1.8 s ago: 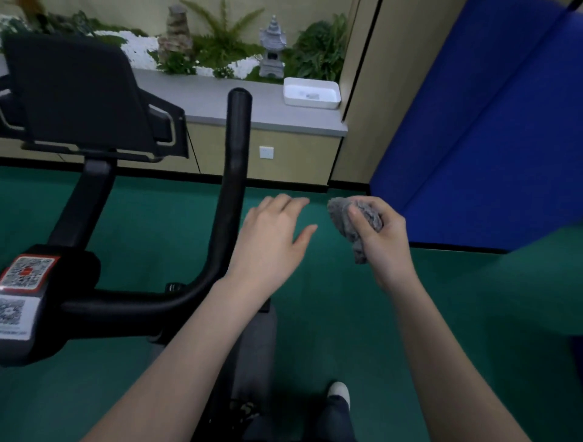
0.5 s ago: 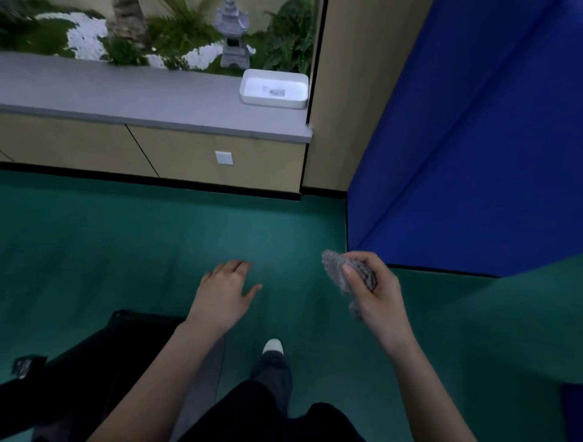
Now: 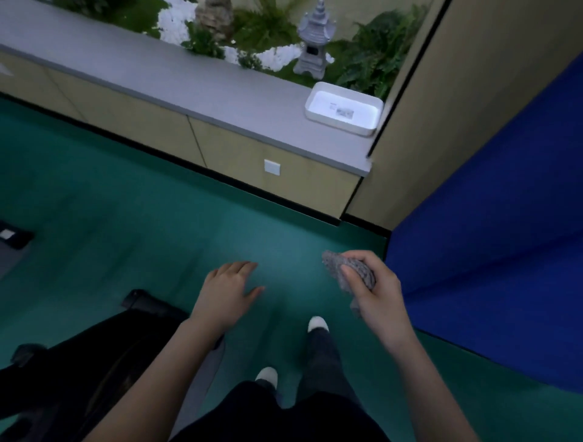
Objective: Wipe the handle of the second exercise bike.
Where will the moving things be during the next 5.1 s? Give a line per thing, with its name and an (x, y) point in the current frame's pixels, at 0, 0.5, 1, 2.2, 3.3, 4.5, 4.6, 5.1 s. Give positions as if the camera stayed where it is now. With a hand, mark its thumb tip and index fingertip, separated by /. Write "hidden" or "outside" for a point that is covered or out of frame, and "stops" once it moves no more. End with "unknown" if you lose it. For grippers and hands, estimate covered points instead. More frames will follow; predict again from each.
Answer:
gray cleaning cloth: (348, 274) (358, 173) (263, 106) (104, 26) outside outside outside outside
left hand: (264, 283)/(255, 260) (276, 225)/(254, 214) (213, 163)/(192, 158) (93, 85)/(71, 95) outside outside outside outside
right hand: (343, 266)/(340, 263) (351, 168)/(350, 163) (258, 104)/(253, 97) (96, 24)/(93, 24) outside outside outside outside

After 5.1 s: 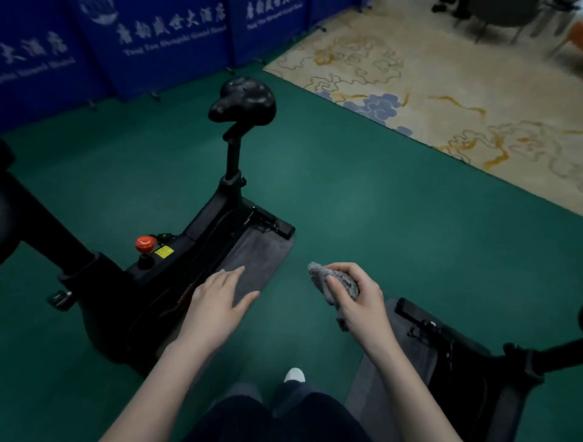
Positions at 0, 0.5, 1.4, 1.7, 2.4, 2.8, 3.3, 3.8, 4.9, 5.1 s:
gray cleaning cloth: (333, 286) (299, 215) (195, 139) (169, 125) (24, 131) outside hidden outside outside outside
left hand: (257, 287)/(241, 259) (235, 243)/(216, 227) (176, 187)/(148, 189) (167, 171)/(137, 201) (99, 232)/(74, 297) outside outside outside outside outside
right hand: (329, 278)/(327, 276) (294, 212)/(290, 209) (190, 140)/(186, 138) (163, 129)/(160, 126) (14, 137)/(3, 134) outside unknown

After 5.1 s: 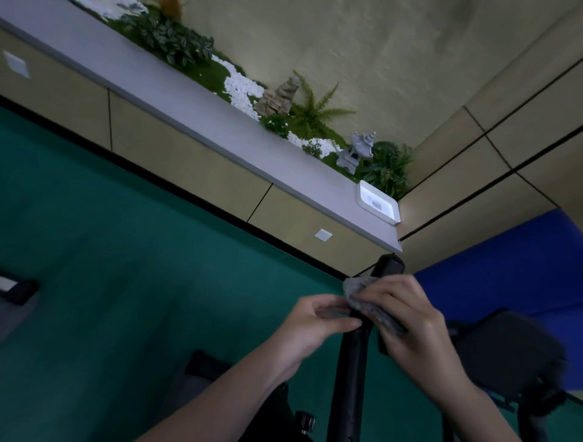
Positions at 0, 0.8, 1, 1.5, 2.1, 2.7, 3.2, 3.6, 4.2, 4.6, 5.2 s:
gray cleaning cloth: (367, 299) (387, 303) (377, 333) (394, 306) (403, 277) (387, 306) (385, 246) (351, 292) (352, 286) (353, 280) (406, 261)
left hand: (367, 324)/(363, 306) (356, 339)/(353, 318) (357, 341)/(354, 319) (351, 344)/(356, 323) (348, 342)/(350, 319) (350, 343)/(357, 324) (354, 344)/(354, 322) (354, 344)/(351, 324) (354, 346)/(351, 328) (353, 340)/(350, 324) (367, 296)/(366, 283)
right hand: (362, 308)/(355, 292) (383, 303)/(378, 294) (374, 331)/(370, 320) (395, 307)/(401, 287) (419, 273)/(411, 259) (394, 305)/(396, 285) (392, 249)/(381, 234) (350, 287)/(345, 297) (348, 282)/(346, 292) (358, 277)/(343, 280) (419, 253)/(409, 241)

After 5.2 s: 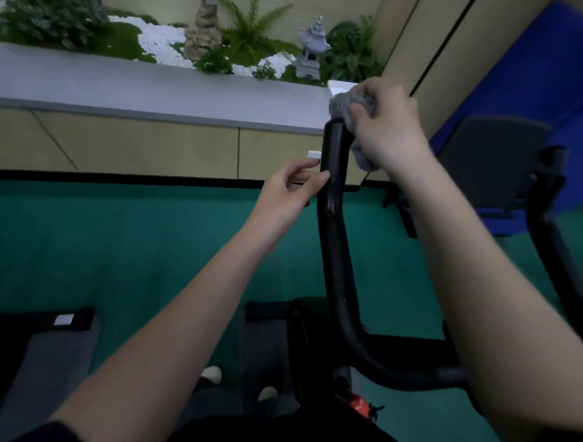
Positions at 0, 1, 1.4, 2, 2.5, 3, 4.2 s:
gray cleaning cloth: (352, 118) (341, 223) (332, 218) (352, 241) (361, 248) (366, 269) (294, 220)
left hand: (324, 173)/(321, 162) (343, 164)/(352, 158) (343, 163)/(350, 159) (344, 163)/(352, 160) (342, 164)/(351, 161) (341, 164)/(349, 162) (349, 164)/(349, 164)
right hand: (358, 101)/(347, 95) (336, 226)/(333, 207) (329, 222)/(323, 211) (345, 229)/(339, 227) (353, 229)/(346, 227) (350, 236)/(340, 242) (312, 223)/(316, 231)

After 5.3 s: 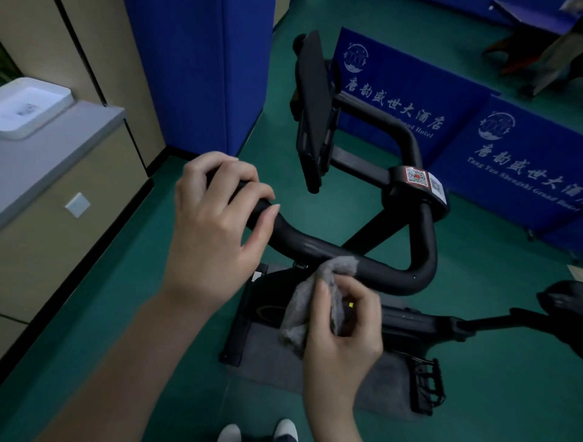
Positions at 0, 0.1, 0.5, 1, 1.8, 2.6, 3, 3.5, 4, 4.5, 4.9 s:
gray cleaning cloth: (312, 301) (301, 322) (280, 300) (302, 302) (328, 311) (367, 324) (431, 304) (398, 256) (377, 247) (397, 259) (441, 276)
left hand: (269, 196)/(260, 194) (268, 196)/(260, 195) (269, 198)/(260, 193) (266, 196)/(258, 192) (326, 248)/(316, 238) (326, 248)/(317, 237) (325, 246)/(318, 236) (325, 249)/(317, 237) (328, 256)/(317, 245) (365, 269)/(347, 252) (377, 280)/(364, 259)
right hand: (325, 283)/(331, 278) (314, 291)/(319, 294) (286, 281)/(284, 272) (307, 281)/(311, 272) (334, 287)/(343, 279) (371, 298)/(360, 284) (433, 289)/(443, 278) (387, 261)/(386, 244) (357, 243)/(351, 237) (409, 262)/(394, 255) (439, 280)/(445, 265)

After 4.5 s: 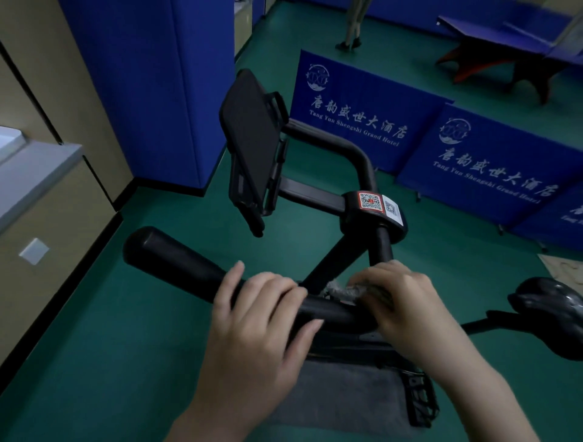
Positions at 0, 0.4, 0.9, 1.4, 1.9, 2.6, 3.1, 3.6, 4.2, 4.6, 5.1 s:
gray cleaning cloth: (353, 293) (396, 310) (370, 346) (354, 348) (402, 284) (369, 281) (371, 287) (375, 260) (394, 247) (394, 285) (405, 257)
left hand: (314, 315)/(298, 296) (331, 323)/(318, 299) (330, 319)/(317, 298) (333, 317)/(314, 296) (375, 319)/(352, 306) (382, 318)/(355, 307) (379, 315)/(351, 307) (389, 308)/(355, 302) (406, 300)/(381, 294) (402, 305)/(385, 294) (404, 301)/(382, 292)
right hand: (366, 295)/(350, 290) (396, 314)/(399, 298) (391, 334)/(407, 332) (372, 330)/(371, 316) (400, 291)/(397, 276) (370, 280)/(356, 285) (365, 294)/(353, 297) (380, 260)/(365, 258) (396, 254)/(393, 242) (401, 294)/(399, 286) (405, 251)/(410, 239)

